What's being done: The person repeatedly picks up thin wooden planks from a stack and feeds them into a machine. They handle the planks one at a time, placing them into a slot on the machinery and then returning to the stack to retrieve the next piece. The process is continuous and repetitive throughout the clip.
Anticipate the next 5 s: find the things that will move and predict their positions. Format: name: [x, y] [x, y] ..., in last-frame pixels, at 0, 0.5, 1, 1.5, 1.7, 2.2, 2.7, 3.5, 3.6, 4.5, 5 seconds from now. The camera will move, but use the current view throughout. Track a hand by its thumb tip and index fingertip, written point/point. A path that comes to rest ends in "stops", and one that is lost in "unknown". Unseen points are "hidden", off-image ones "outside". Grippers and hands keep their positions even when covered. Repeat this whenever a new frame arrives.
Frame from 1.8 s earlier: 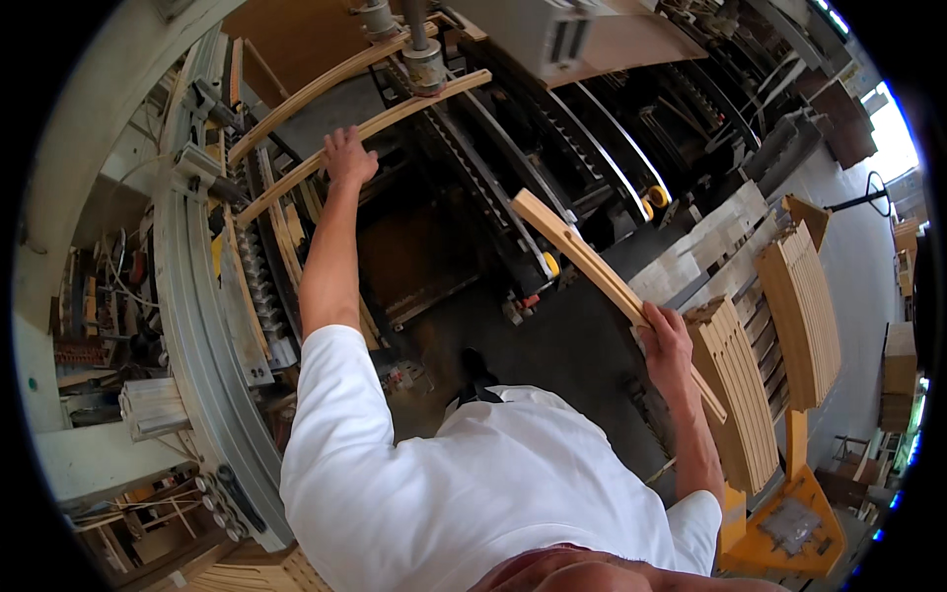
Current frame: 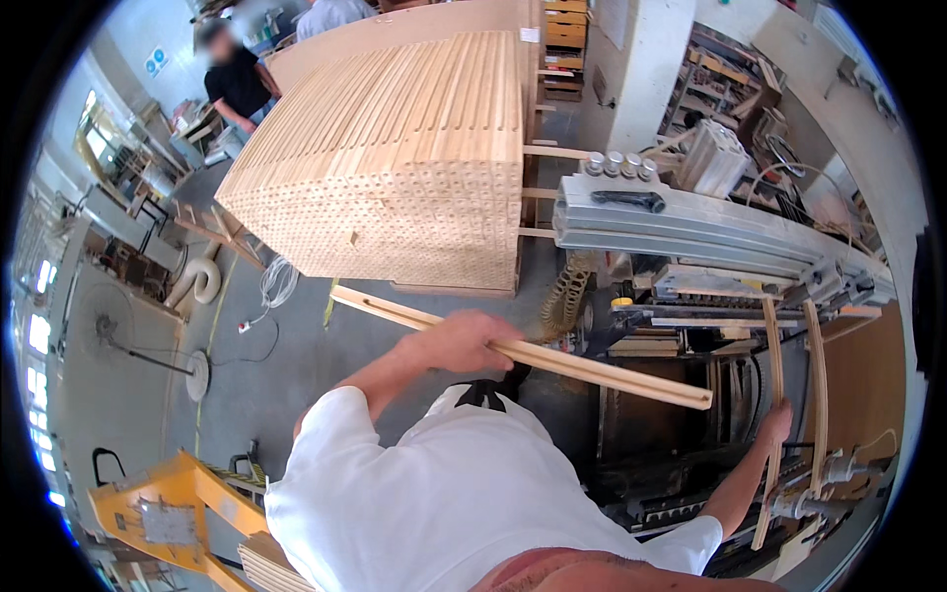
curved wooden plank: [511, 349] [357, 134] [417, 99] [392, 101] [392, 101] [392, 101] hidden hidden hidden hidden hidden
left hand: [508, 366]/[519, 341] [355, 136]/[360, 143] [423, 74]/[409, 87] [440, 123]/[449, 101] [437, 184]/[449, 144] [448, 175]/[455, 142] [435, 171]/[436, 131] [343, 536]/[363, 560] [331, 560]/[347, 588] [327, 565]/outside [325, 556]/[321, 588]
right hand: [779, 407]/[785, 403] [779, 377]/[789, 382] [632, 358]/[643, 356] [579, 422]/[591, 421] [555, 427]/[565, 423] [491, 460]/[500, 459] [444, 426]/[451, 427] [287, 513]/[291, 507] [264, 538]/[271, 532] [278, 548]/[291, 545] [274, 534]/[292, 531]

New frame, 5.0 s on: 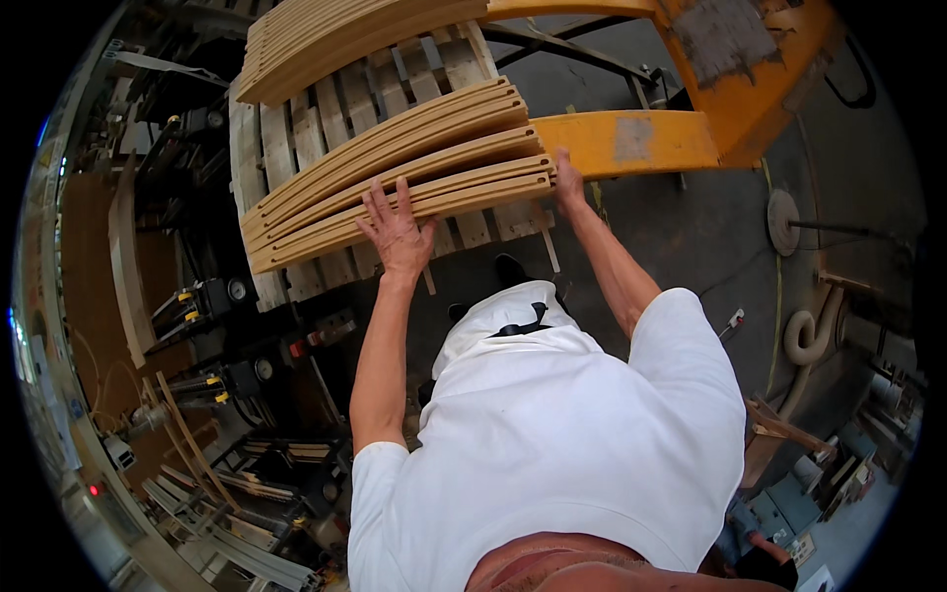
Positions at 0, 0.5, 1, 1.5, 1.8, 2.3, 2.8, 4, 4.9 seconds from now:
curved wooden plank: [194, 445] [194, 445] [194, 445] [195, 453] [201, 454] [272, 468] [335, 489] [357, 553] outside
curved wooden plank: hidden hidden [368, 225] [288, 315] [224, 358] [210, 425] [202, 431] [203, 433] [194, 429]
left hand: [429, 222]/[401, 181] [432, 238]/[397, 196] [297, 373]/[272, 376] [211, 445]/[200, 453] [210, 444]/[201, 448] [278, 449]/[271, 449] [350, 477]/[348, 479] [383, 541]/[392, 549] outside
right hand: [558, 150]/[541, 164] [562, 143]/[559, 143] [381, 237]/[372, 230] [298, 334]/[281, 327] [222, 375]/[211, 376] [207, 444]/[205, 449] [201, 443]/[198, 443] [202, 446]/[197, 445] [307, 468]/[306, 468]

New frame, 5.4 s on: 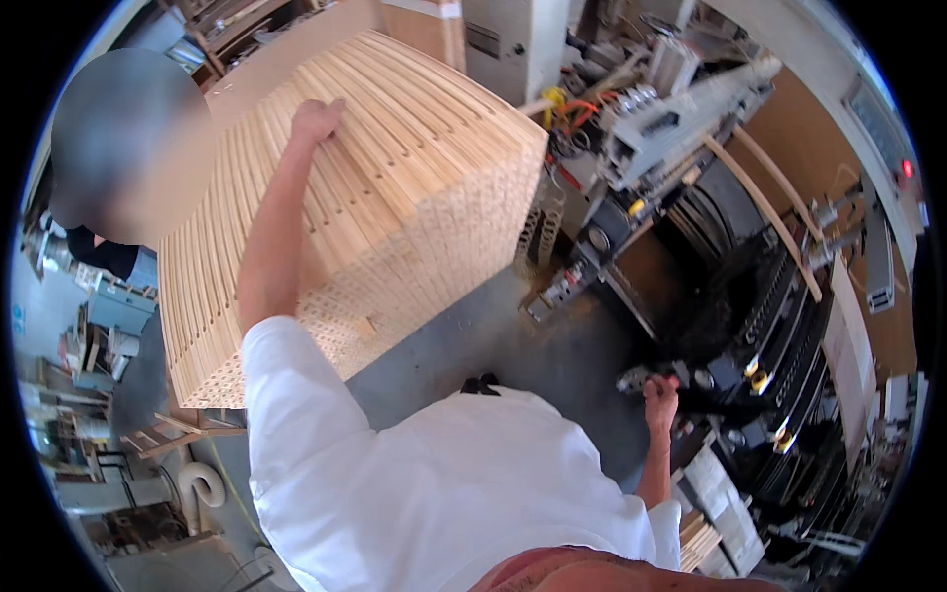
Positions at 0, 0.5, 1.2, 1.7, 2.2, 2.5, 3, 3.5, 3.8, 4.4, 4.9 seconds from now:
curved wooden plank: [772, 215] [772, 215] [772, 215] [772, 215] [745, 281] [686, 328] [657, 320] [641, 315] [641, 313] [344, 197] [334, 153]
curved wooden plank: hidden hidden [603, 583] [607, 580] [749, 439] [779, 320] [775, 249] [772, 241] [774, 245] stops
left hand: [352, 105]/[335, 115] [414, 193]/[409, 153] [677, 310]/[685, 293] [759, 289]/[767, 277] [757, 291]/[761, 282] [708, 350]/[713, 341] [666, 327]/[666, 313] [650, 327]/[645, 311] [638, 334]/[631, 313] [362, 196]/[360, 209] [343, 113]/[330, 131]
right hand: [651, 384]/[654, 379] [654, 422]/[659, 415] [626, 559]/[644, 560] [601, 582]/[616, 583] [752, 447]/[764, 439] [777, 313]/[780, 299] [768, 244]/[771, 239] [764, 235]/[766, 233] [764, 234]/[767, 233] [750, 218]/[754, 212] [660, 319]/[662, 313]

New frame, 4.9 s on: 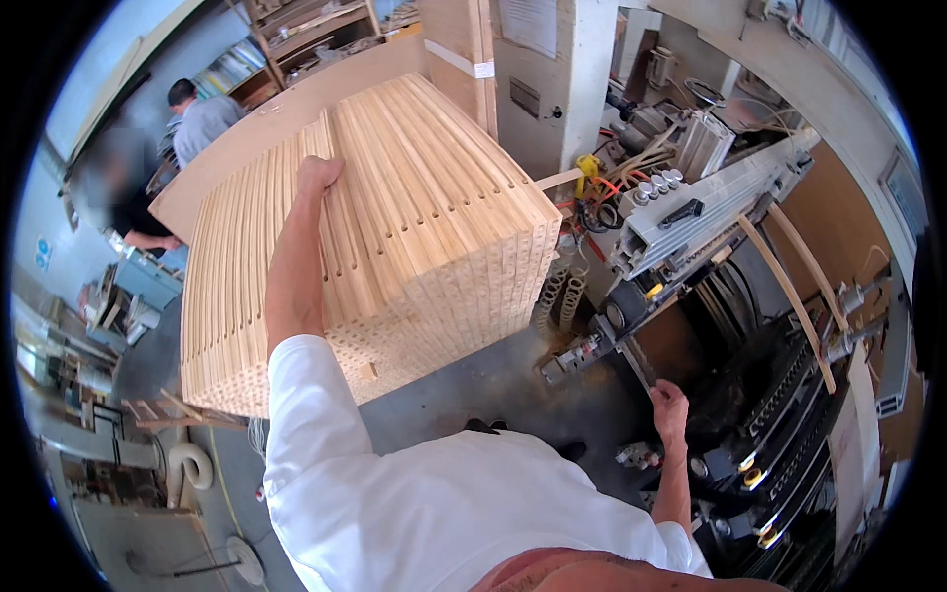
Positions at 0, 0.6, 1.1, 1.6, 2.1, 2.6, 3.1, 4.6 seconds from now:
curved wooden plank: [795, 300] [795, 300] [795, 300] [795, 300] [795, 300] [782, 318] [696, 403] [498, 341]
curved wooden plank: hidden hidden hidden outside outside [757, 495] [788, 337] [790, 304]
left hand: [337, 161]/[326, 179] [387, 189]/[375, 170] [574, 495]/[579, 482] [608, 538]/[616, 529] [749, 367]/[756, 353] [775, 336]/[781, 323] [689, 422]/[694, 408] [493, 388]/[474, 366]
right hand: [656, 390]/[660, 382] [638, 474]/[643, 469] [619, 591]/[633, 589] outside outside [759, 512]/[771, 502] [781, 332]/[783, 322] [787, 293]/[795, 287]

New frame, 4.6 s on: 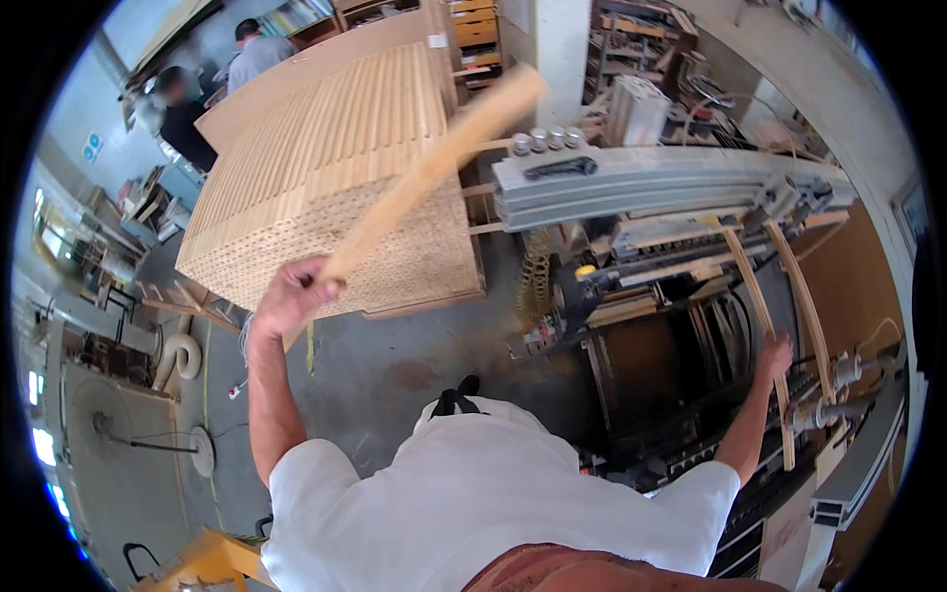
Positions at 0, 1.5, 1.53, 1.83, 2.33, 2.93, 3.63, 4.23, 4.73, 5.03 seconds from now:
curved wooden plank: [771, 343] [759, 410] [759, 410] [759, 410] [759, 410] [780, 369] [644, 400] [587, 362] [488, 299] [299, 177]
curved wooden plank: hidden hidden hidden outside outside [589, 575] [748, 374] [761, 354] [769, 355] [772, 353]
left hand: [342, 284]/[344, 270] [447, 260]/[462, 256] [470, 304]/[488, 304] [470, 479]/[480, 477] [594, 456]/[604, 453] [755, 369]/[777, 357] [582, 407]/[597, 399] [530, 372]/[537, 354] [435, 321]/[435, 306] [300, 183]/[306, 195]
right hand: [772, 331]/[784, 328] [498, 548]/[513, 552] [487, 559]/[502, 564] outside outside [575, 591]/outside [756, 370]/[759, 359] [768, 355]/[771, 351] [771, 354]/[773, 353] [760, 330]/[770, 328]

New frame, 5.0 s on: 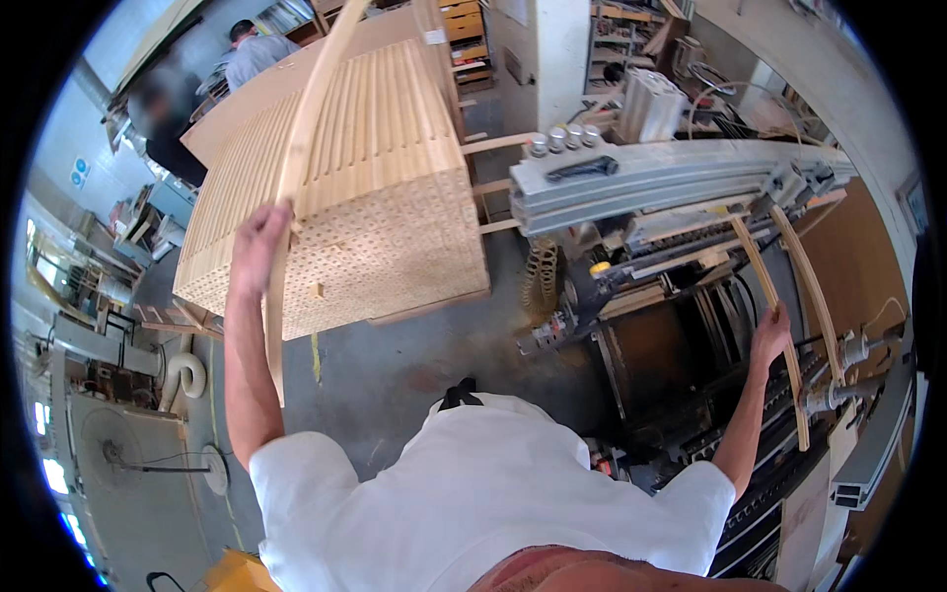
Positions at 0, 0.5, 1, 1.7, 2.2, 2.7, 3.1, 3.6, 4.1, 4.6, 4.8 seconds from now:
curved wooden plank: [287, 200] [295, 156] [272, 129] hidden hidden hidden hidden hidden hidden hidden hidden
curved wooden plank: [780, 326] [786, 315] [786, 315] [786, 315] [786, 315] [774, 332] [679, 394] [594, 389] [550, 371] [462, 335] [326, 213]
curved wooden plank: hidden hidden hidden outside outside [626, 566] [744, 454] [780, 341] [778, 334] stops
left hand: [289, 205]/[296, 217] [305, 126]/[294, 139] [279, 92]/[277, 92] [510, 480]/[518, 476] [644, 435]/[653, 428] [771, 345]/[790, 330] [686, 408]/[698, 404] [606, 407]/[623, 397] [557, 386]/[565, 368] [444, 358]/[450, 325] [309, 265]/[312, 241]
right hand: [769, 307]/[778, 303] [626, 354]/[635, 347] [594, 415]/[607, 409] outside outside [596, 579]/[614, 581] [739, 461]/[752, 448] [778, 339]/[781, 338] [777, 331]/[781, 333] [779, 328]/[790, 329] [782, 314]/[796, 315]

